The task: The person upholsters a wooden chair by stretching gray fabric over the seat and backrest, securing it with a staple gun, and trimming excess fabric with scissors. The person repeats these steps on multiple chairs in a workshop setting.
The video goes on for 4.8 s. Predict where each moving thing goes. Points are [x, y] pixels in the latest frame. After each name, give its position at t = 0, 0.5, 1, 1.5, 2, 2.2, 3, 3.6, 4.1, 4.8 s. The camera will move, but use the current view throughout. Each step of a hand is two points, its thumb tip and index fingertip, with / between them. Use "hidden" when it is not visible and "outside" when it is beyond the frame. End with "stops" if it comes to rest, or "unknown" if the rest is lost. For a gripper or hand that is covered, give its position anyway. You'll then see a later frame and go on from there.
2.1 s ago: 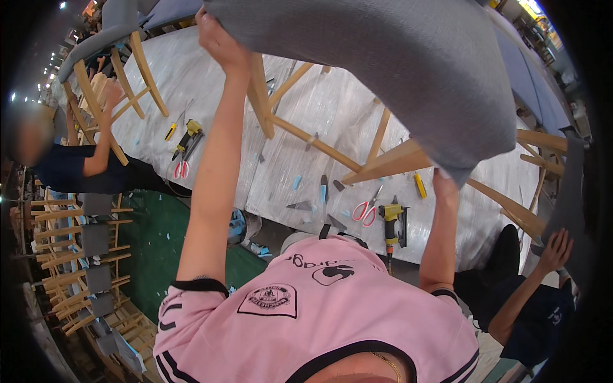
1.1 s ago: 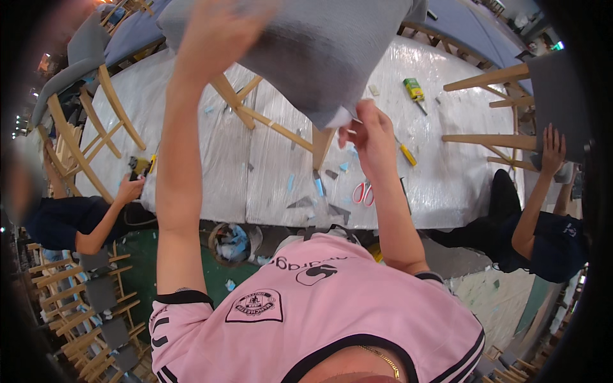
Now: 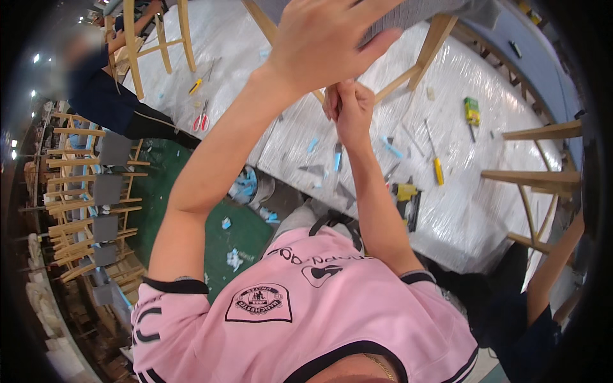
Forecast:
wooden chair with gray fabric: [393, 19] [356, 6] [351, 5] outside outside outside [345, 13] [358, 9] [373, 16] [375, 25]
left hand: [392, 36]/outside outside [461, 149]/[463, 117] [357, 55]/[273, 21] [362, 54]/[280, 17] [367, 58]/[282, 15] [336, 50]/[272, 17] [313, 45]/[270, 20] [328, 61]/[344, 44] [359, 42]/[347, 34]
right hand: [347, 71]/[332, 108] [357, 71]/[343, 106] [364, 73]/[353, 105] [428, 42]/[372, 30] unknown

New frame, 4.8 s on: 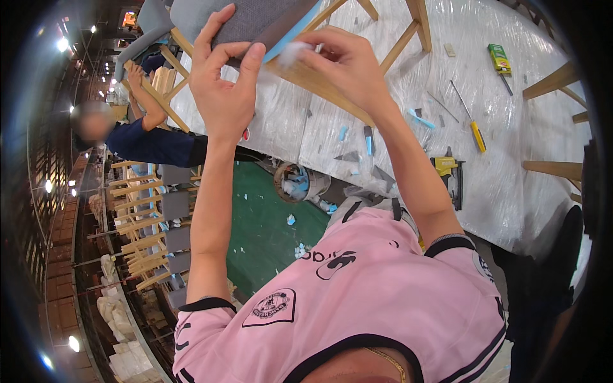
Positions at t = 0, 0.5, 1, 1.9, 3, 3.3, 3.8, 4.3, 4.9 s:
wooden chair with gray fabric: [278, 24] [285, 15] [272, 32] [284, 22] outside outside outside [260, 1] [251, 5]
yellow-handled screwdriver: [472, 122] [472, 122] [468, 120] [366, 66] [352, 38] [348, 22] [348, 34] [358, 37] [433, 98]
left hand: [269, 49]/[258, 48] [262, 67]/[258, 59] [270, 50]/[262, 46] [277, 55]/[268, 50] [260, 29]/outside [261, 28]/outside [253, 25]/outside [255, 27]/outside [304, 38]/[203, 49]
right hand: [303, 54]/[302, 45] [342, 54]/[348, 41] [464, 139]/[468, 134] [372, 70]/[386, 74] [349, 43]/[364, 36] [345, 29]/[361, 20] [346, 37]/[359, 33] [354, 42]/[369, 40] [424, 91]/[428, 86]

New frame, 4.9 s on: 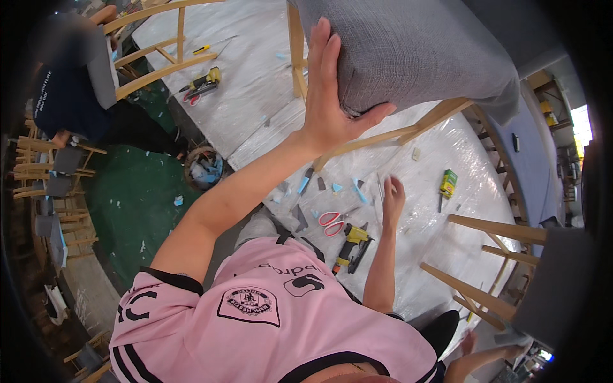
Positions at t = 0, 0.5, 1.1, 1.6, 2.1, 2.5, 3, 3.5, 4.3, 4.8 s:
wooden chair with gray fabric: [402, 57] [396, 45] [401, 48] [399, 55] [392, 66] [390, 58] [378, 65] [391, 64] [361, 57] [395, 47]
yellow-handled screwdriver: [389, 187] [397, 219] stops
left hand: [386, 108]/[334, 37] [342, 134]/[336, 78] [335, 94]/[338, 121] [326, 100]/[327, 122] [338, 104]/[345, 106] [341, 91]/[348, 91] [336, 95]/[338, 119] [348, 99]/[349, 115] [275, 115]/[279, 95] [318, 97]/[326, 85]
right hand: [388, 179]/[391, 176] [370, 110]/[335, 133] [363, 122]/[340, 144] [356, 118]/[338, 150] [358, 124]/[339, 154] [362, 117]/[343, 145] [356, 119]/[341, 152] [358, 115]/[343, 147] [376, 141]/[370, 146] [394, 164]/[397, 158]

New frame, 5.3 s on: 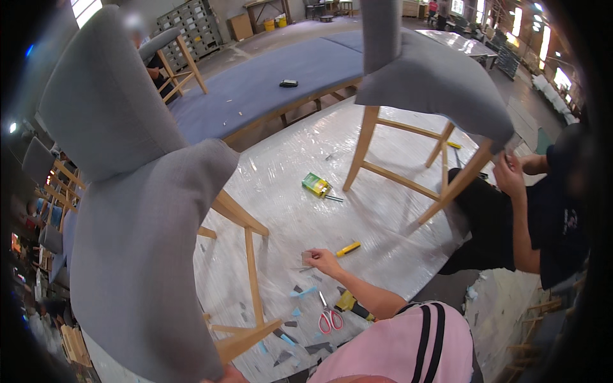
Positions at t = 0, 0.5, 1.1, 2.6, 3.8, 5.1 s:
wooden chair with gray fabric: [153, 235] [168, 283] [158, 298] [189, 323] [163, 302] [162, 301]
small wooden block: [307, 258] [242, 304] [211, 311] [244, 350] hidden [220, 308]
left hand: [193, 368]/[185, 343] [215, 329]/[217, 322] [209, 336]/[219, 332] [171, 316]/[124, 271] [209, 343]/[221, 340] [209, 335]/[213, 323]
right hand: [305, 260]/[304, 252] [236, 343]/[229, 328] [209, 353]/[212, 342] [223, 344]/[240, 356] [224, 335]/[237, 344] [212, 347]/[217, 343]

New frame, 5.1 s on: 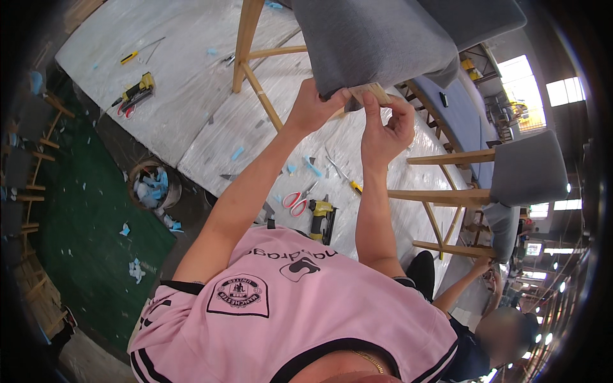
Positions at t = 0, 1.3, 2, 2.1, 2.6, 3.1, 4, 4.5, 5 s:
wooden chair with gray fabric: [369, 43] [364, 60] [363, 63] [365, 66] [364, 63] [351, 50] [354, 53] [351, 53] [344, 42]
yellow and black staple gun: [323, 218] [323, 218] [323, 218] [323, 218] [323, 218] [323, 218] [329, 201] [394, 140] [385, 132]
small wooden block: [369, 94] [385, 102] hidden hidden hidden hidden [300, 214] stops
left hand: [348, 90]/[344, 91] [343, 91]/[338, 88] [327, 81]/[321, 82] [328, 82]/[324, 91] [326, 90]/[324, 97] [347, 92]/[333, 70] [349, 85]/[336, 71] [350, 88]/[343, 67] [347, 92]/[344, 78]
right hand: [364, 95]/[380, 100] [374, 92]/[387, 99] [346, 101]/[324, 120] [346, 102]/[322, 119] [340, 109]/[320, 124] [310, 129]/[299, 147] [324, 208]/[342, 204] [379, 151]/[381, 140] [366, 137]/[368, 124]

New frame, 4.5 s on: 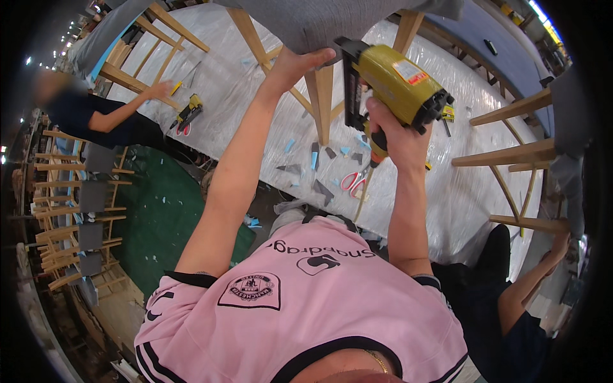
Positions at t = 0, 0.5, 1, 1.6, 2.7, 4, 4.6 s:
wooden chair with gray fabric: [321, 19] [309, 10] outside outside outside [393, 7] [341, 8]
yellow and black staple gun: [388, 86] [372, 78] [344, 140] [262, 114] [251, 73] [369, 219] [389, 214]
left hand: [331, 51]/[326, 36] [334, 56]/[332, 45] [322, 44]/[322, 34] [349, 47]/[348, 36] [345, 86]/[347, 76] [361, 52]/[356, 43] [262, 67]/[273, 61]
right hand: [368, 102]/[374, 91] [348, 91]/[351, 79] [318, 144]/[366, 109] [255, 116]/[318, 93] [247, 70]/[285, 40] [358, 218]/[375, 210] [367, 129]/[364, 123]

